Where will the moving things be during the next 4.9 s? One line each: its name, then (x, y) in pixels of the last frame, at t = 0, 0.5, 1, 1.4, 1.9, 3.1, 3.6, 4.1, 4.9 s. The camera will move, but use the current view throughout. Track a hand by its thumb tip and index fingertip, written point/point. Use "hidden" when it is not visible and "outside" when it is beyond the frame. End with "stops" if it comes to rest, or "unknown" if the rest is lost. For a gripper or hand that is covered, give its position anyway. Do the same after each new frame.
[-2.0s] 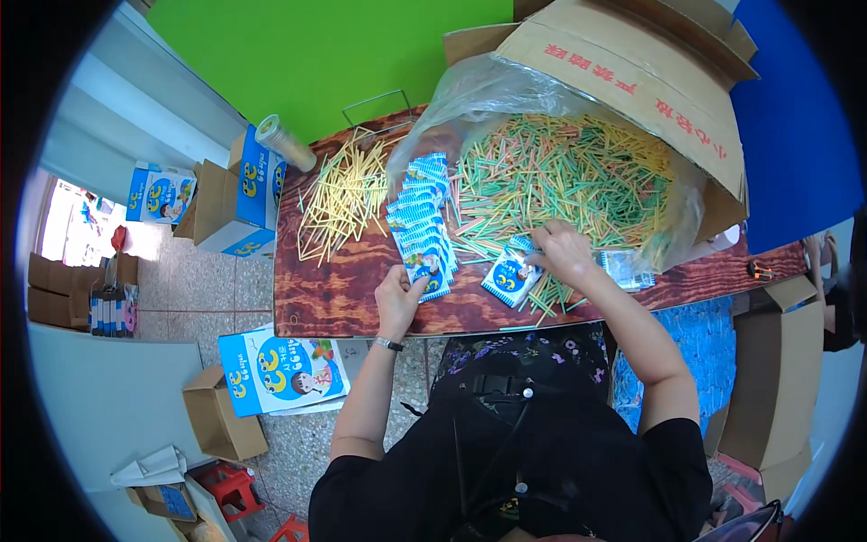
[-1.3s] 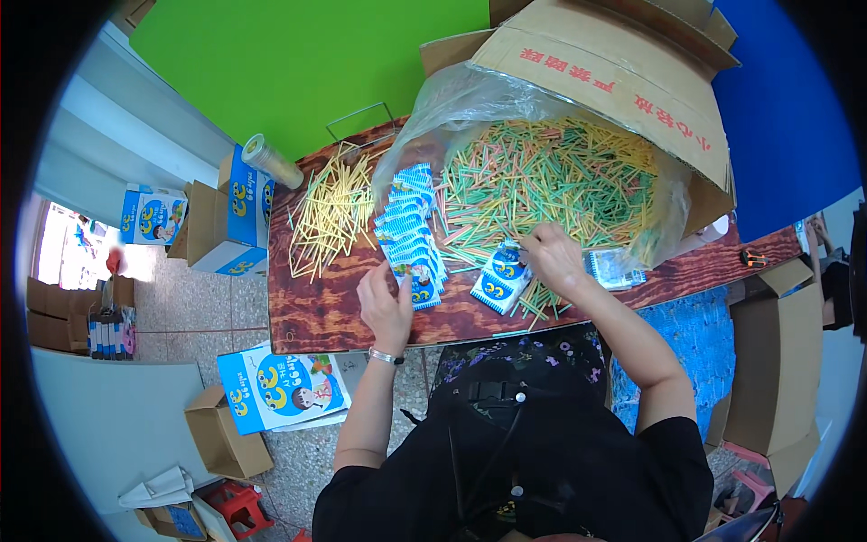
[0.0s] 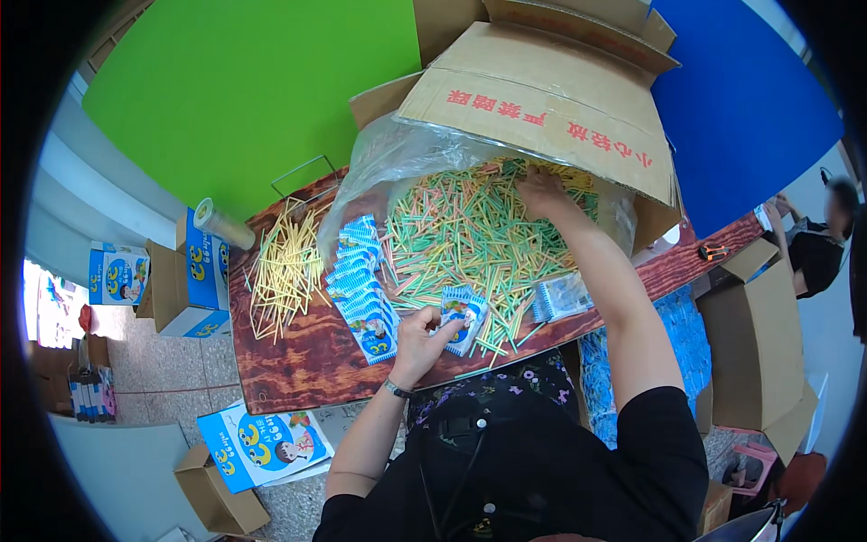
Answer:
blue and white candy packet: (461, 316) (463, 314) (461, 311) (448, 244) (466, 216) (467, 280) (459, 278) (438, 290) (403, 338)
bunch of colored candy straws: hidden hidden (523, 194) (503, 236) (519, 258) hidden hidden hidden hidden
left hand: (459, 323)/(440, 331) (459, 323)/(446, 327) (461, 321)/(449, 324) (456, 247)/(461, 238) (472, 219)/(477, 223) (466, 287)/(457, 285) (474, 280)/(460, 271) (451, 294)/(446, 292) (390, 334)/(392, 327)
right hand: (531, 215)/(526, 189) (526, 198)/(527, 186) (528, 202)/(533, 214) (509, 247)/(518, 257) (509, 257)/(506, 266) (498, 279)/(451, 239) (466, 295)/(431, 247) (457, 292)/(422, 266) (440, 309)/(422, 288)

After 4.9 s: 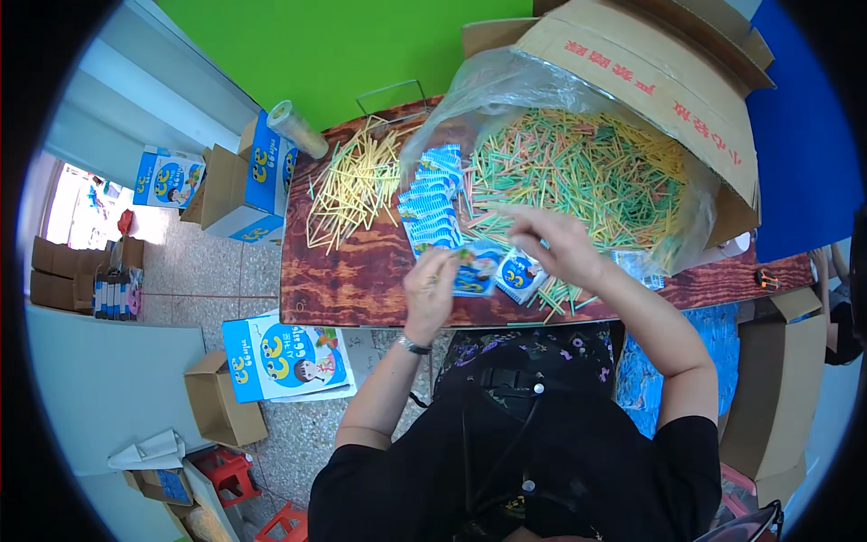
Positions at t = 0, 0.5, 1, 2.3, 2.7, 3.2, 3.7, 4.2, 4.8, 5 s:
blue and white candy packet: (469, 271) (434, 269) stops
blue and white candy packet: (519, 274) (519, 274) (530, 261) (541, 243) (541, 228) (544, 235) (535, 235) (545, 238) (592, 159) (600, 166)
bunch of colored candy straws: hidden hidden hidden hidden hidden hidden hidden (611, 162) (604, 207) (602, 207)
left hand: (456, 264)/(459, 257) (414, 255)/(411, 251) (483, 263)/(467, 237) (533, 257)/(530, 257) (543, 253)/(532, 255) (535, 259)/(516, 263) (530, 260)/(519, 262) (538, 260)/(522, 264) (587, 177)/(595, 173) (584, 182)/(590, 177)
right hand: (516, 248)/(504, 221) (536, 253)/(547, 242) (560, 258)/(557, 248) (565, 224)/(559, 202) (552, 232)/(554, 227) (584, 169)/(598, 163) (600, 169)/(602, 166) (612, 174)/(618, 176) (595, 200)/(597, 214) (592, 191)/(592, 196)

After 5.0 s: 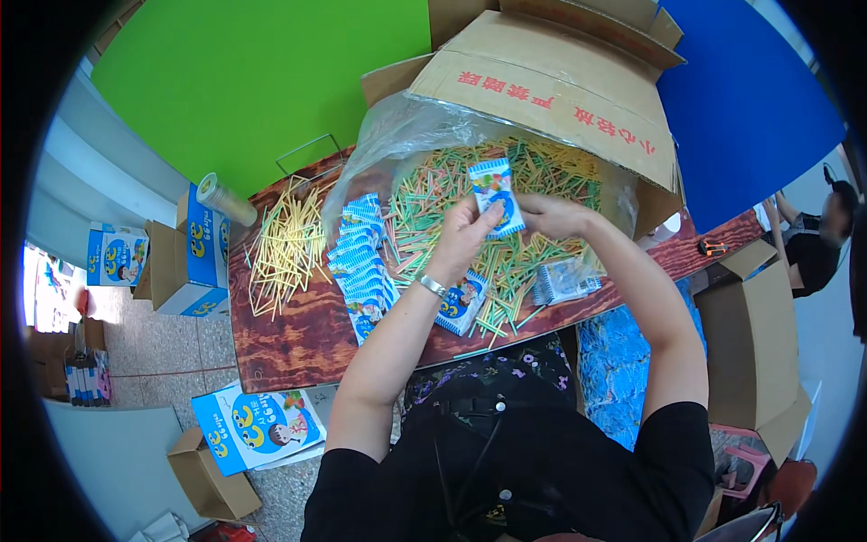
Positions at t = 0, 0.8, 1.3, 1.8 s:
blue and white candy packet: (497, 196) (453, 259) (447, 242) (458, 258)
left hand: (496, 209)/(501, 201) (456, 271)/(457, 266) (458, 257)/(464, 244) (460, 274)/(448, 271)
right hand: (507, 213)/(510, 217) (518, 203)/(515, 193) (510, 234)/(509, 245) (505, 248)/(513, 246)

